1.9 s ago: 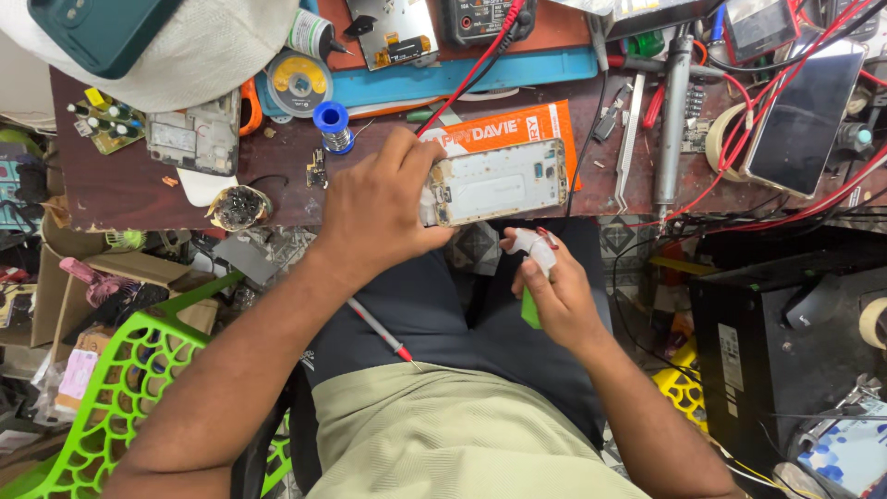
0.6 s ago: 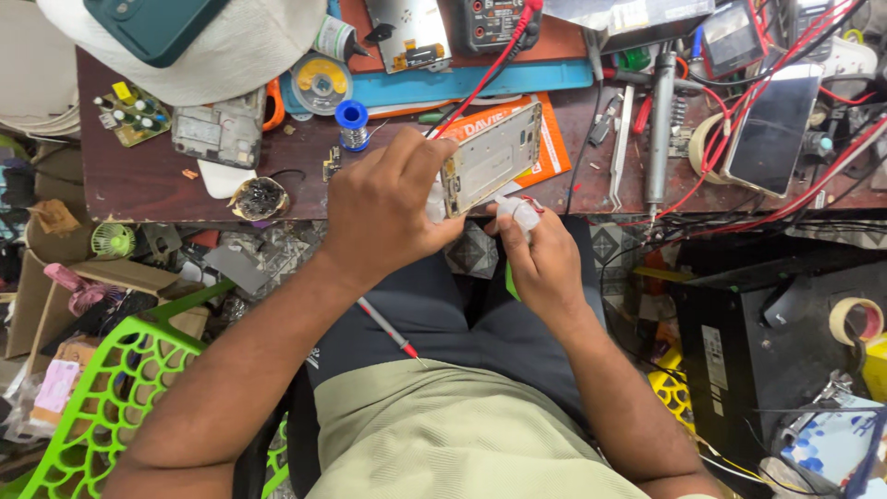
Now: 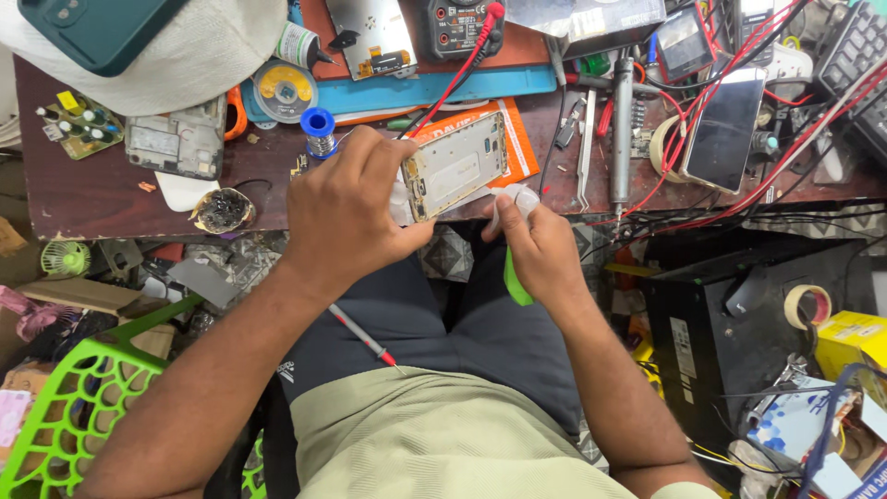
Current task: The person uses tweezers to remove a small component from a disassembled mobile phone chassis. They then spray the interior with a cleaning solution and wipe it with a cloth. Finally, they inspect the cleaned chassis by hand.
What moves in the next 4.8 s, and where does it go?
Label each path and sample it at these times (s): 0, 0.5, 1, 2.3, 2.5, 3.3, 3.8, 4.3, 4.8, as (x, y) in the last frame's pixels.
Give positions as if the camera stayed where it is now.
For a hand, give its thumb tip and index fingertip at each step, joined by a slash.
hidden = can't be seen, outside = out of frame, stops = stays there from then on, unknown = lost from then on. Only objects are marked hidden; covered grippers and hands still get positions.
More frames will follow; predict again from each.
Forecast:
disassembled phone chassis: (456, 166) (452, 165) (450, 163) (449, 173) (448, 174) (410, 176) (404, 208) (427, 225) (432, 226)
green spray bottle with white trigger: (517, 243) (550, 229) (558, 209) (559, 178) (562, 177) (562, 233) (484, 268) (504, 217) (506, 227)
small white cleaning cloth: (399, 204) (396, 200) (390, 196) (386, 194) (386, 194) (370, 215) hidden hidden hidden
left hand: (427, 219)/(410, 149) (425, 215)/(405, 146) (416, 211)/(398, 143) (413, 218)/(398, 140) (414, 219)/(400, 140) (387, 162)/(387, 92) (370, 170)/(423, 122) (420, 206)/(454, 141) (417, 204)/(455, 145)
right hand: (504, 197)/(490, 207) (531, 178)/(513, 196) (538, 150)/(528, 193) (525, 118)/(536, 165) (525, 116)/(527, 163) (620, 201)/(551, 185) (473, 263)/(461, 229) (490, 205)/(523, 124) (488, 208)/(501, 152)

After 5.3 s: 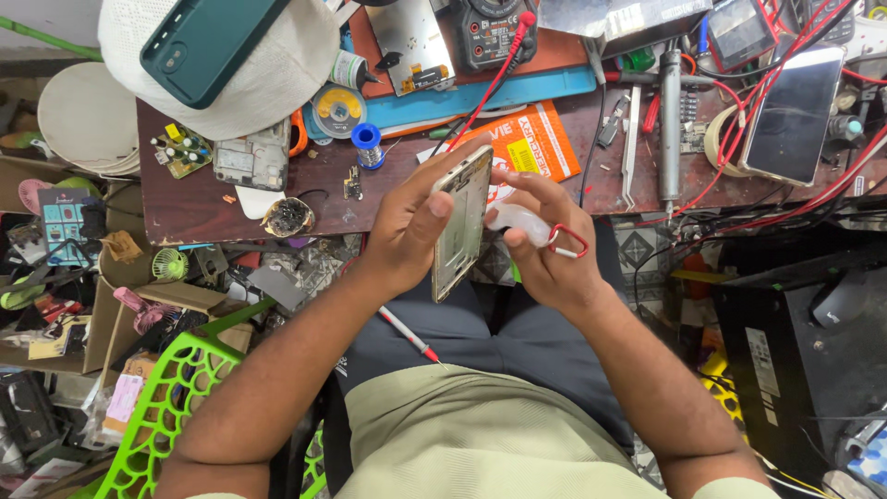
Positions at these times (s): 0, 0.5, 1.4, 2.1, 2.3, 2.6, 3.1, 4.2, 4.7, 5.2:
disassembled phone chassis: (462, 222) (456, 216) (424, 187) (438, 213) (436, 212) (437, 209) (449, 212) (471, 174) (492, 171) (499, 170)
green spray bottle with white trigger: (518, 234) (518, 244) (526, 256) (765, 152) (745, 154) stops
small white cleaning cloth: hidden hidden hidden hidden hidden hidden hidden (597, 185) (628, 209) (568, 192)
left hand: (438, 198)/(482, 145) (420, 189)/(472, 131) (346, 149)/(415, 95) (359, 152)/(414, 132) (357, 154)/(411, 133) (358, 152)/(411, 130) (367, 149)/(423, 125) (408, 172)/(398, 111) (468, 214)/(451, 139) (510, 208)/(471, 129)
right hand: (504, 235)/(516, 177) (494, 243)/(513, 185) (511, 266)/(528, 208) (793, 114)/(853, 94) (740, 107)/(825, 89) (702, 150)/(842, 108) (675, 275)/(804, 230) (602, 214)/(599, 205) (640, 200)/(649, 212) (573, 195)/(572, 180)

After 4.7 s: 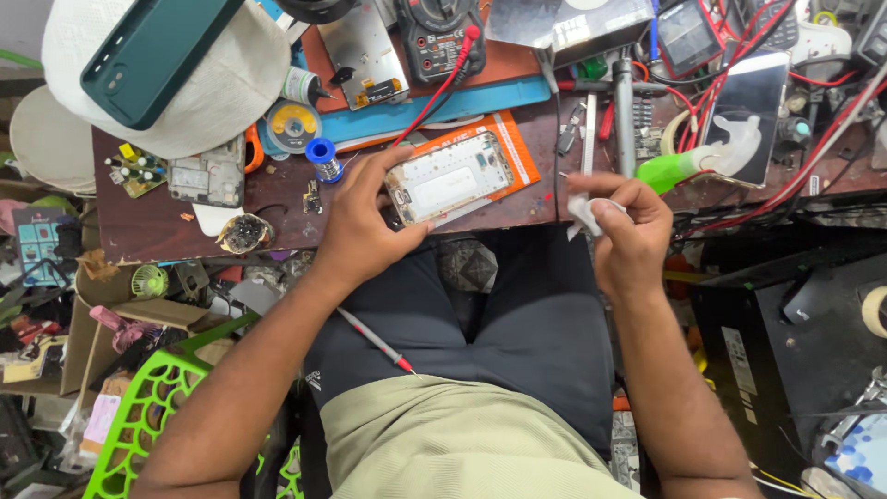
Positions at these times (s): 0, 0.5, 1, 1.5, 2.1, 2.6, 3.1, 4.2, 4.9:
small white cleaning cloth: (583, 215) (527, 199) (495, 138) (512, 168) (502, 162) (493, 137) (512, 167) (531, 192) (491, 157)
left hand: (427, 225)/(406, 151) (468, 218)/(424, 141) (466, 213)/(427, 149) stops
right hand: (594, 206)/(603, 217) (532, 202)/(530, 187) (504, 146)/(498, 131) (528, 197)/(507, 167) (519, 188)/(497, 155) (511, 173)/(491, 139) (532, 202)/(510, 166) (561, 232)/(536, 199) (502, 165)/(516, 157)

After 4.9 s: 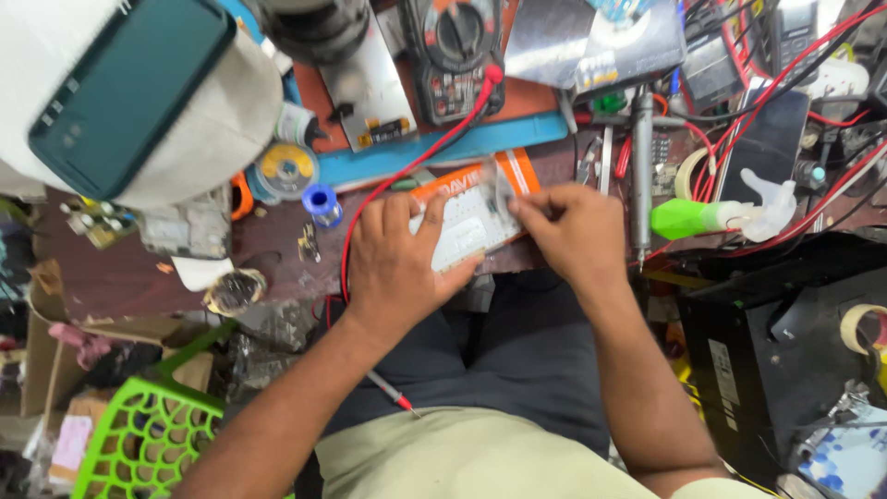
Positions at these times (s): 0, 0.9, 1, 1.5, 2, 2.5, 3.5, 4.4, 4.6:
small white cleaning cloth: (500, 193) (502, 205) (499, 191) (566, 211) (503, 211) (533, 234) (509, 215) (490, 231) (452, 263)
left hand: (471, 262)/(441, 194) (474, 264)/(444, 198) (473, 263)/(442, 199) (472, 263)/(439, 195) (473, 260)/(439, 197) (480, 280)/(428, 179) (449, 289)/(426, 195) (450, 282)/(426, 196) (444, 281)/(424, 198)
right hand: (513, 202)/(526, 192) (518, 215)/(533, 205) (512, 197)/(527, 188) (600, 218)/(591, 204) (524, 218)/(519, 208) (555, 227)/(540, 209) (525, 230)/(506, 214) (506, 249)/(485, 227) (475, 280)/(456, 258)

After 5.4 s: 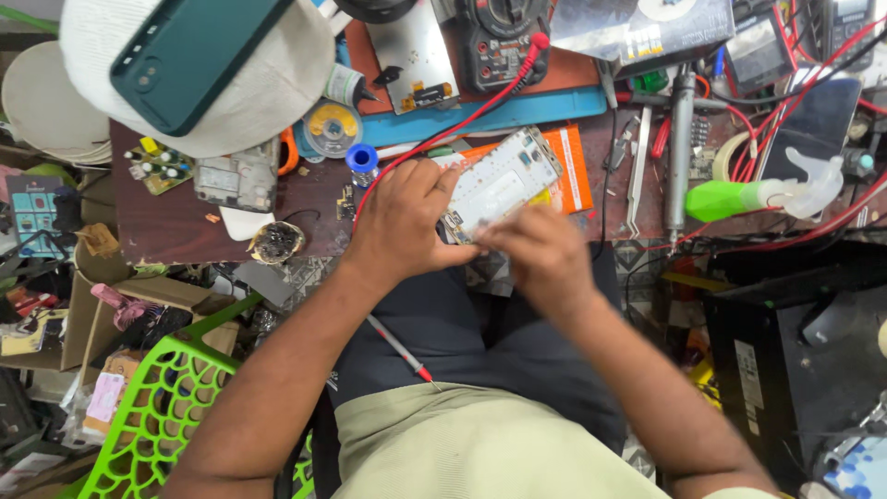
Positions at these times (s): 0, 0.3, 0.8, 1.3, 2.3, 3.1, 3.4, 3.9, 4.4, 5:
disassembled phone chassis: (499, 186) (500, 187) (499, 187) (499, 186) (493, 188) (500, 193) (502, 189) (519, 192) (500, 233) (493, 189)
small white cleaning cloth: (484, 236) (501, 221) (482, 234) (508, 214) (545, 181) (603, 224) hidden hidden hidden (549, 185)
left hand: (474, 247)/(459, 166) (478, 251)/(459, 166) (476, 248)/(458, 168) (476, 257)/(454, 169) (475, 258)/(453, 169) (487, 252)/(471, 161) (486, 242)/(482, 151) (482, 297)/(518, 224) (485, 275)/(506, 184) (485, 229)/(476, 154)
right hand: (513, 238)/(491, 224) (517, 223)/(500, 212) (509, 236)/(492, 225) (524, 225)/(508, 214) (549, 197)/(538, 180) (614, 203)/(601, 203) (562, 201)/(558, 249) (516, 214)/(498, 217) (519, 218)/(532, 219) (555, 187)/(565, 180)

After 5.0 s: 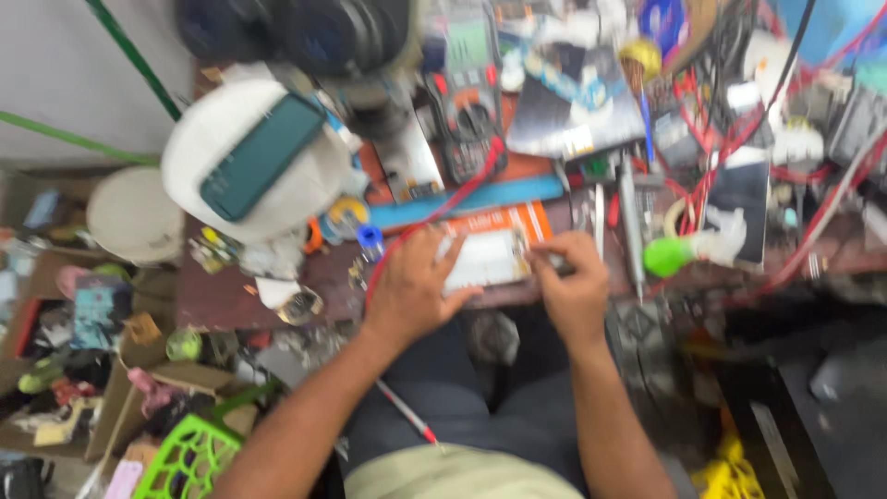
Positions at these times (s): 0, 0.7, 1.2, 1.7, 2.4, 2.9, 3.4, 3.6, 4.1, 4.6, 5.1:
small white cleaning cloth: (528, 254) (534, 248) (575, 215) (530, 269) (510, 275) (517, 274) (519, 275) (469, 293) (530, 269) (503, 265) (491, 272)
left hand: (476, 294)/(462, 231) (472, 293)/(461, 231) (474, 293)/(454, 221) (477, 298)/(448, 235) (454, 310)/(463, 233) (458, 306)/(468, 234) (462, 307)/(468, 235) (462, 306)/(467, 233) (455, 313)/(465, 239) (456, 299)/(458, 227) (456, 294)/(458, 223)
right hand: (533, 255)/(540, 248) (543, 254)/(540, 239) (590, 234)/(582, 208) (540, 272)/(539, 260) (521, 282)/(505, 274) (532, 293)/(510, 272) (531, 298)/(510, 275) (491, 311)/(472, 293) (544, 277)/(528, 266) (515, 276)/(503, 263) (506, 281)/(491, 267)

